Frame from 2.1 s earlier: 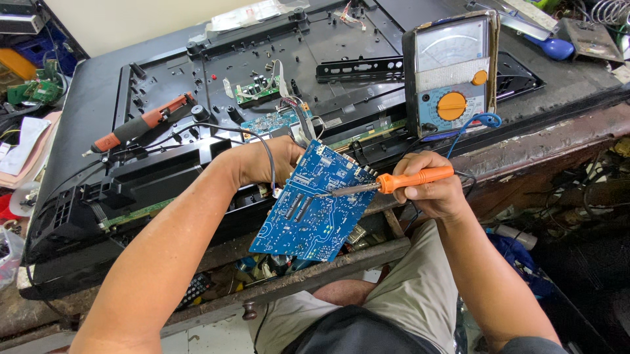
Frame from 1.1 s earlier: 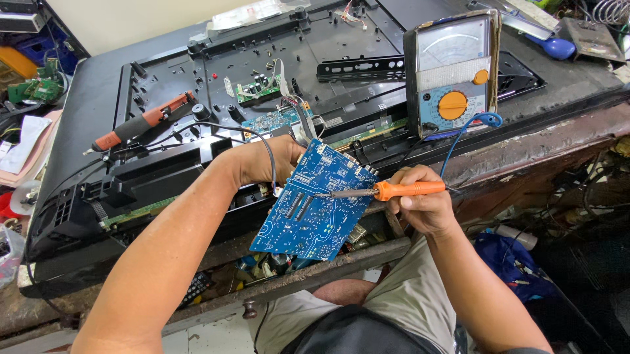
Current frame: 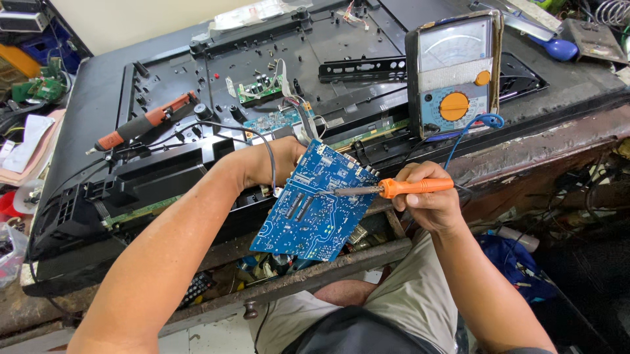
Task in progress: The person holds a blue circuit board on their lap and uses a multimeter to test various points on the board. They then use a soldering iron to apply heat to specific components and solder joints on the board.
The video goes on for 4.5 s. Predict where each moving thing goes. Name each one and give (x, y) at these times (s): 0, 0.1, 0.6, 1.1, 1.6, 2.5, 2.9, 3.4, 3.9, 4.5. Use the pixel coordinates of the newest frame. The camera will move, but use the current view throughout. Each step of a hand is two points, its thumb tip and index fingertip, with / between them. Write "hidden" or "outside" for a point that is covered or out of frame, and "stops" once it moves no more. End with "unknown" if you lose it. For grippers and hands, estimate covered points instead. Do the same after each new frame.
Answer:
orange soldering iron: (394, 188) (394, 188) (391, 191) (391, 190) (392, 191) (422, 209) (392, 201) (381, 193) stops
red and black desoldering pump: (140, 124) (140, 124) (140, 124) (140, 124) (140, 124) (142, 119) (75, 100) (212, 228) (201, 250) (223, 235)
left hand: (318, 186)/(319, 187) (315, 191)/(316, 189) (311, 194)/(310, 194) (317, 187)/(318, 190) (302, 182)/(316, 189) (150, 120)/(138, 114) (94, 101)/(70, 94) (233, 238)/(237, 224) (225, 243)/(240, 229) (255, 219)/(243, 207)
right hand: (408, 202)/(414, 181) (408, 202)/(414, 181) (405, 205)/(412, 184) (404, 203)/(410, 183) (405, 204)/(412, 183) (442, 231)/(437, 203) (409, 210)/(409, 198) (396, 204)/(395, 189) (398, 206)/(399, 188) (395, 201)/(399, 182)

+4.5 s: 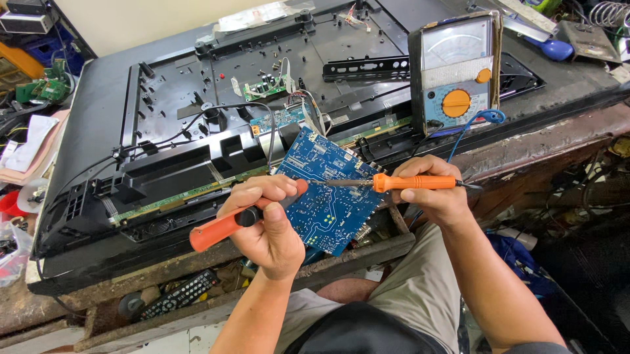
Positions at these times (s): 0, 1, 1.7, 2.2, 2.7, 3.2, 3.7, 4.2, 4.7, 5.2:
orange soldering iron: (389, 183) (388, 184) (402, 185) (399, 207) (390, 197) stops
red and black desoldering pump: (248, 215) (259, 218) (288, 235) (247, 272) (251, 236) (240, 231) (275, 231) stops
left hand: (272, 205)/(260, 194) (279, 211)/(267, 199) (315, 217)/(311, 206) (248, 264)/(265, 274) (271, 227)/(265, 222) (258, 224)/(262, 220) (298, 221)/(288, 215) (300, 222)/(288, 217) stops
right hand: (402, 194)/(406, 175) (400, 194)/(404, 177) (420, 195)/(422, 176) (419, 218)/(414, 203) (405, 205)/(403, 193) (404, 203)/(403, 193) (409, 206)/(405, 194) (407, 208)/(404, 195) (401, 211)/(402, 197) (402, 211)/(402, 197)

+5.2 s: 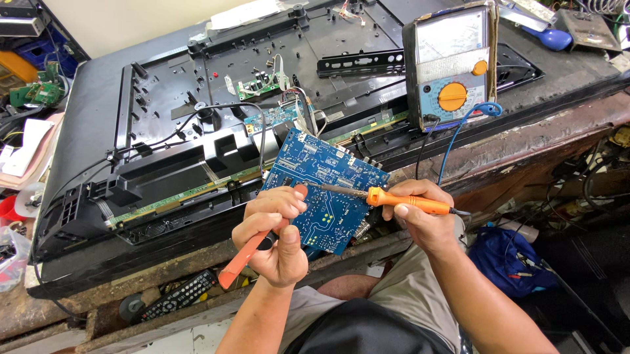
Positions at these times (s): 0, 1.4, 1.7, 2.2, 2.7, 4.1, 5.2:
orange soldering iron: (383, 198) (410, 241) (386, 210) (381, 207) (380, 208) (388, 199) (390, 197)
red and black desoldering pump: (263, 237) (229, 230) (234, 228) stops
left hand: (291, 228)/(279, 221) (247, 231)/(242, 229) (251, 228)/(252, 219) (253, 228)/(253, 220) stops
right hand: (398, 209)/(398, 194) (414, 261)/(419, 240) (397, 221)/(396, 205) (395, 218)/(395, 201) (392, 223)/(394, 206) (402, 209)/(402, 195) (405, 207)/(403, 194)

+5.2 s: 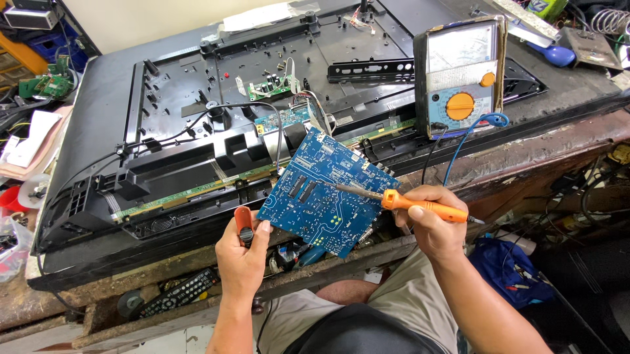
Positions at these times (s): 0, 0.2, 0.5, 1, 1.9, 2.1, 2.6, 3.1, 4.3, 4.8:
orange soldering iron: (398, 201) (395, 201) (394, 200) (393, 197) (388, 202) (389, 203) (392, 204) (413, 207) (394, 236) (403, 246)
red and black desoldering pump: (245, 227) (245, 228) (244, 228) (228, 234) (281, 216) (282, 215) (295, 221) (270, 278) (286, 258) (286, 258)
left hand: (263, 225)/(262, 219) (263, 225)/(262, 218) (263, 225)/(261, 216) (252, 231)/(241, 223) (303, 205)/(294, 199) (304, 204)/(295, 200) (324, 208)/(319, 201) (268, 293)/(285, 271) (277, 227)/(279, 233) (290, 225)/(284, 212)
right hand: (412, 212)/(411, 199) (409, 212)/(409, 199) (408, 211)/(404, 198) (408, 207)/(403, 193) (400, 212)/(400, 197) (401, 212)/(401, 197) (406, 213)/(404, 200) (428, 220)/(426, 203) (383, 269)/(377, 262) (381, 274)/(383, 267)

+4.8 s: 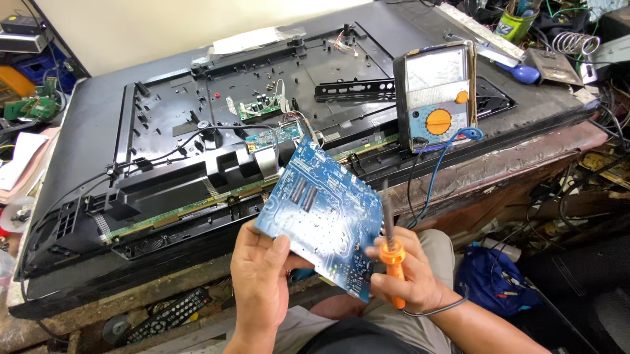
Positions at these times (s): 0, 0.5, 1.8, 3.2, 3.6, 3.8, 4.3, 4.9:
blue circuit board: (322, 216) (378, 173) (401, 135) (404, 138) stops
orange soldering iron: (393, 256) (468, 195) (485, 145) (489, 150) (489, 150) stops
left hand: (284, 240)/(277, 227) (312, 157)/(318, 139) (349, 141)/(345, 141) stops
right hand: (374, 285)/(375, 278) (422, 223)/(436, 220) (458, 164)/(484, 156) (454, 177)/(484, 168) (457, 178)/(489, 169) stops

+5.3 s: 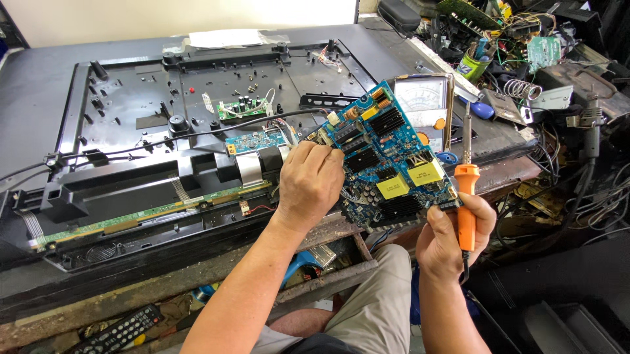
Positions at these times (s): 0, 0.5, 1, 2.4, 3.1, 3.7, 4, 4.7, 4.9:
blue circuit board: (384, 159) (378, 167) (363, 193) (310, 229) (320, 228) (328, 227) (314, 228) (306, 230) (305, 231)
orange soldering iron: (467, 181) (467, 193) (449, 228) (400, 231) (381, 230) (381, 238) stops
left hand: (339, 155)/(339, 156) (336, 169)/(335, 169) (330, 176)/(330, 175) (303, 188)/(308, 196) (313, 195)/(318, 203) (323, 190)/(326, 196) (310, 193)/(312, 181) (295, 187)/(298, 172) (294, 193)/(296, 170)
right hand: (438, 203)/(467, 198) (435, 217)/(465, 216) (410, 263)/(434, 261) (419, 242)/(409, 226) (397, 241)/(391, 228) (392, 256)/(392, 238) (388, 258)/(386, 239) stops

